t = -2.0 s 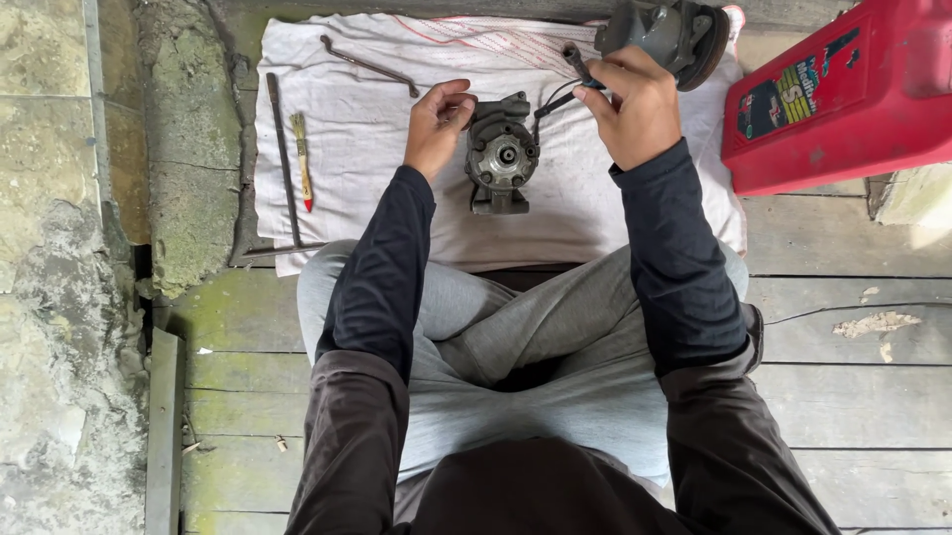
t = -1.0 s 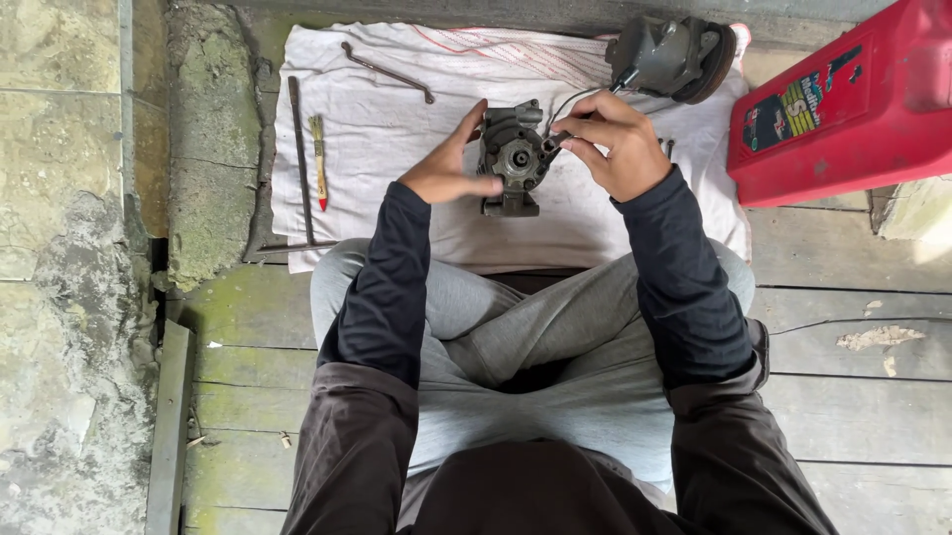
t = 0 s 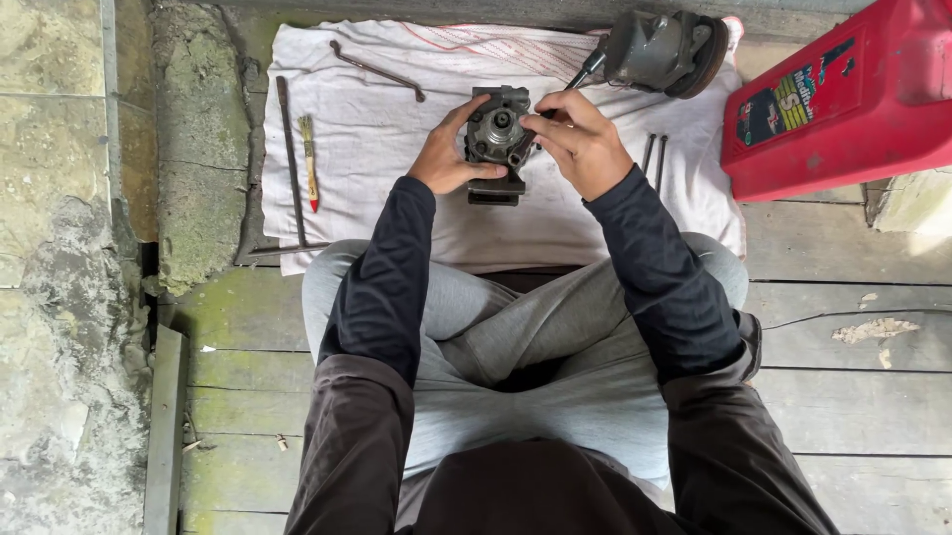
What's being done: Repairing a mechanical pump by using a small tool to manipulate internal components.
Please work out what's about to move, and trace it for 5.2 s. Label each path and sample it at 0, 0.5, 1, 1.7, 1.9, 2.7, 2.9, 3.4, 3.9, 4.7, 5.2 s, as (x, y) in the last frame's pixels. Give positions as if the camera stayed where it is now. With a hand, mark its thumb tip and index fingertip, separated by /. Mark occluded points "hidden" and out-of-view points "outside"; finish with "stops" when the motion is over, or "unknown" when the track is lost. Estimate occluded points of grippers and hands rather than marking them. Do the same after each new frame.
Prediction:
Y-shaped socket wrench: (553, 113) (533, 121) (534, 130) (525, 124) (531, 122) (530, 135) (534, 129) (532, 136) (539, 124) (536, 128) (536, 137)
right hand: (539, 135)/(524, 122) (552, 148)/(515, 133) (526, 159)/(520, 119) (548, 127)/(513, 124) (516, 126)/(537, 134) (557, 128)/(524, 139) (544, 143)/(539, 139) (556, 134)/(529, 144) (546, 124)/(529, 137) (561, 134)/(529, 136) (557, 142)/(526, 107)

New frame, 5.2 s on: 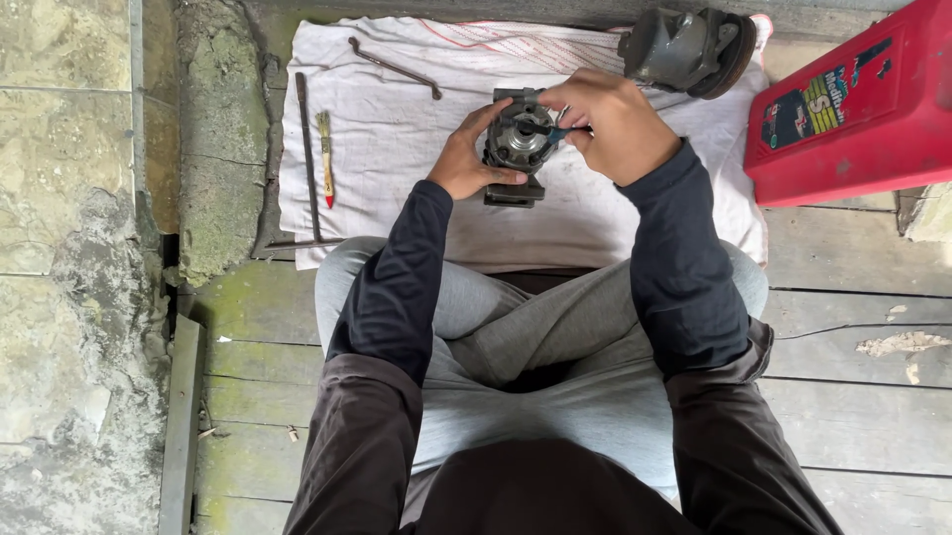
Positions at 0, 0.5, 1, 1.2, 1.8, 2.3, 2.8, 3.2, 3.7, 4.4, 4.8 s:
right hand: (578, 139)/(547, 103) (554, 146)/(552, 139) (578, 132)/(547, 125) (544, 169)/(544, 131) (568, 147)/(554, 125) (580, 133)/(555, 136) (578, 127)/(554, 130) (553, 146)/(549, 113) (576, 142)/(547, 110) (559, 158)/(550, 122) (584, 136)/(546, 118)

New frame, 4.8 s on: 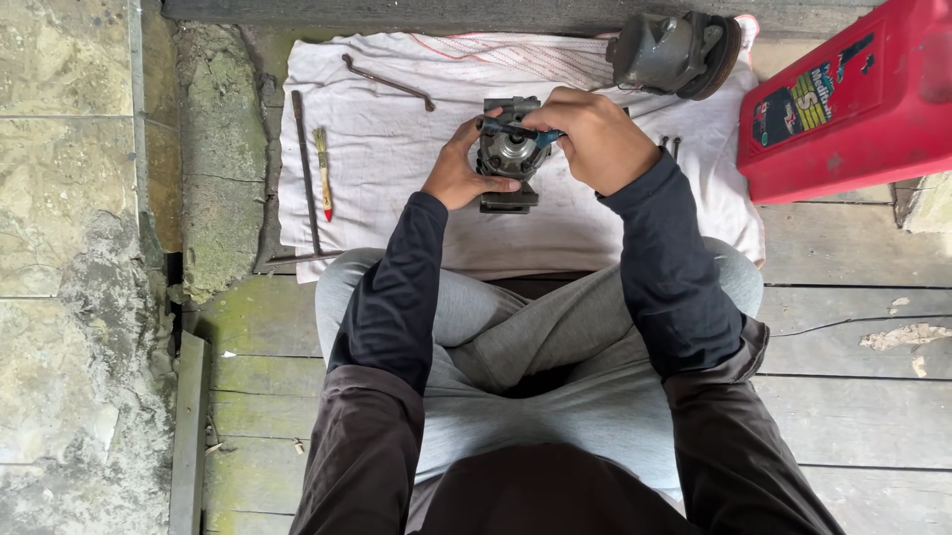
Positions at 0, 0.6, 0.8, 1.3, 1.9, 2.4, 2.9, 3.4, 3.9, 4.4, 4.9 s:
Y-shaped socket wrench: (547, 137) (541, 140) (557, 133) (536, 126) (533, 151) (541, 152) (544, 141) (548, 145) (554, 140) (541, 131) (543, 134)
right hand: (569, 140)/(531, 124) (562, 154)/(542, 148) (570, 142)/(551, 145) (529, 158)/(528, 139) (556, 150)/(532, 154) (561, 179)/(548, 156) (558, 135)/(534, 138) (538, 174)/(549, 142) (576, 138)/(544, 130) (536, 141)/(556, 137) (556, 148)/(548, 118)

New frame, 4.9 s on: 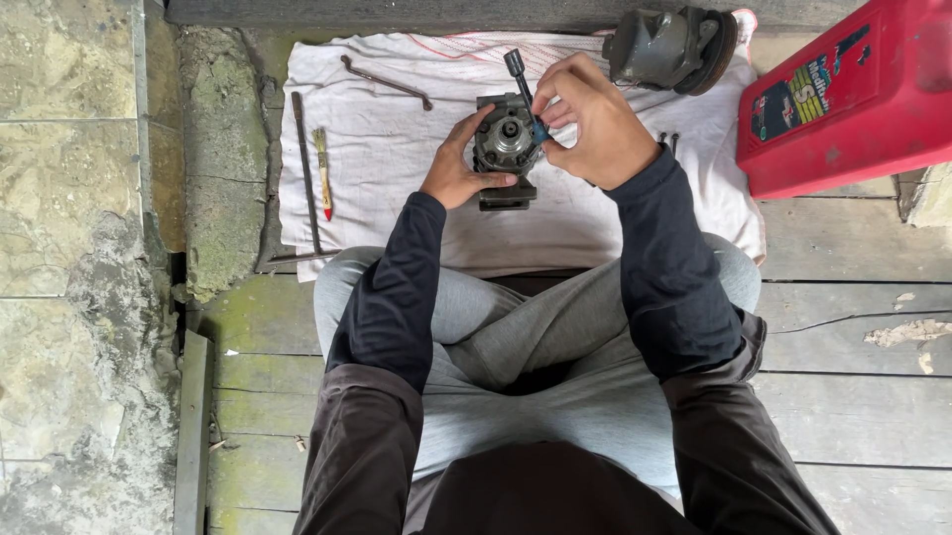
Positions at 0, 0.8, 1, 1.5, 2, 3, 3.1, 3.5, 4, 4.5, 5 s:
right hand: (552, 144)/(543, 114) (575, 133)/(528, 132) (580, 136)/(531, 131) (568, 126)/(535, 121) (545, 157)/(536, 134) (577, 130)/(534, 132) (555, 133)/(540, 135) (552, 157)/(542, 134) (563, 134)/(534, 134) (570, 133)/(536, 125) (557, 153)/(546, 144)

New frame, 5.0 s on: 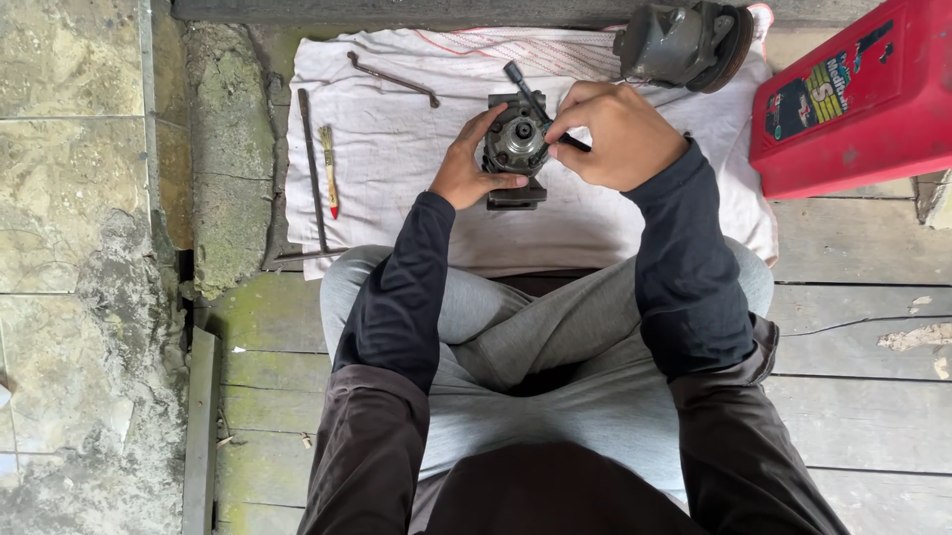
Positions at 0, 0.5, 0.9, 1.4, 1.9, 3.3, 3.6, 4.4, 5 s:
Y-shaped socket wrench: (550, 131) (558, 127) (560, 122) (621, 110) (620, 146) (608, 142) (603, 137) (592, 141) (592, 141)
right hand: (564, 150)/(553, 140) (576, 119)/(548, 126) (569, 143)/(551, 137) (612, 116)/(616, 104) (609, 150)/(624, 136) (603, 139)/(603, 131) (596, 138)/(594, 131) (537, 162)/(553, 152) (550, 158)/(542, 151)

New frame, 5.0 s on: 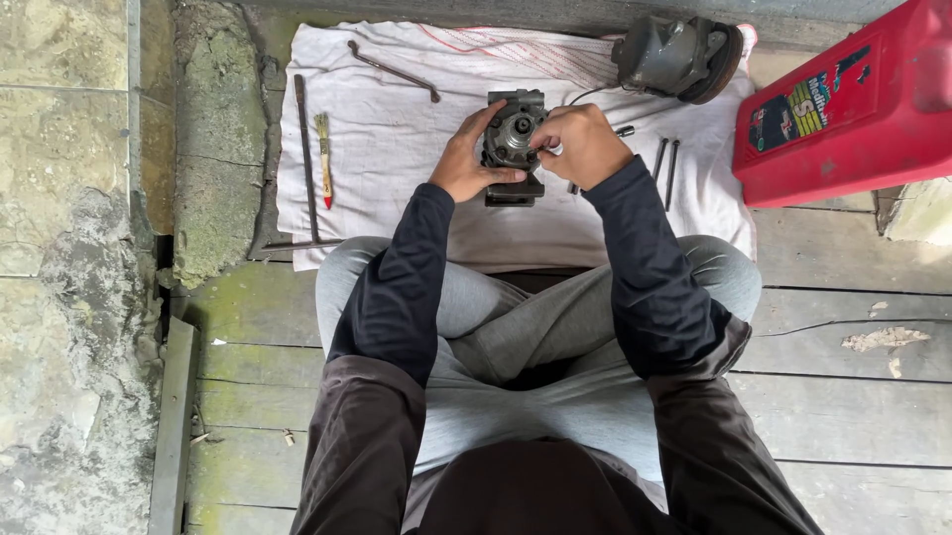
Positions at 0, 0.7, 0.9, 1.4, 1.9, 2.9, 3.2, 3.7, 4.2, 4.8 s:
Y-shaped socket wrench: (583, 141) (583, 141) (583, 141) (585, 139) (597, 154) stops
black wire with connector: (583, 94) (583, 94) (583, 94) (583, 94) (583, 94) (569, 73) stops
long steel bolt: hidden hidden hidden hidden hidden hidden hidden (526, 162) (534, 143) (577, 121)
right hand: (543, 156)/(535, 149) (592, 119)/(585, 111) (600, 118)/(600, 105) (575, 134)/(572, 126) (581, 132)/(584, 120) (583, 83)/(574, 80) (576, 85)/(572, 70) (531, 163)/(541, 156) (545, 147)/(531, 136) (591, 105)/(582, 91)

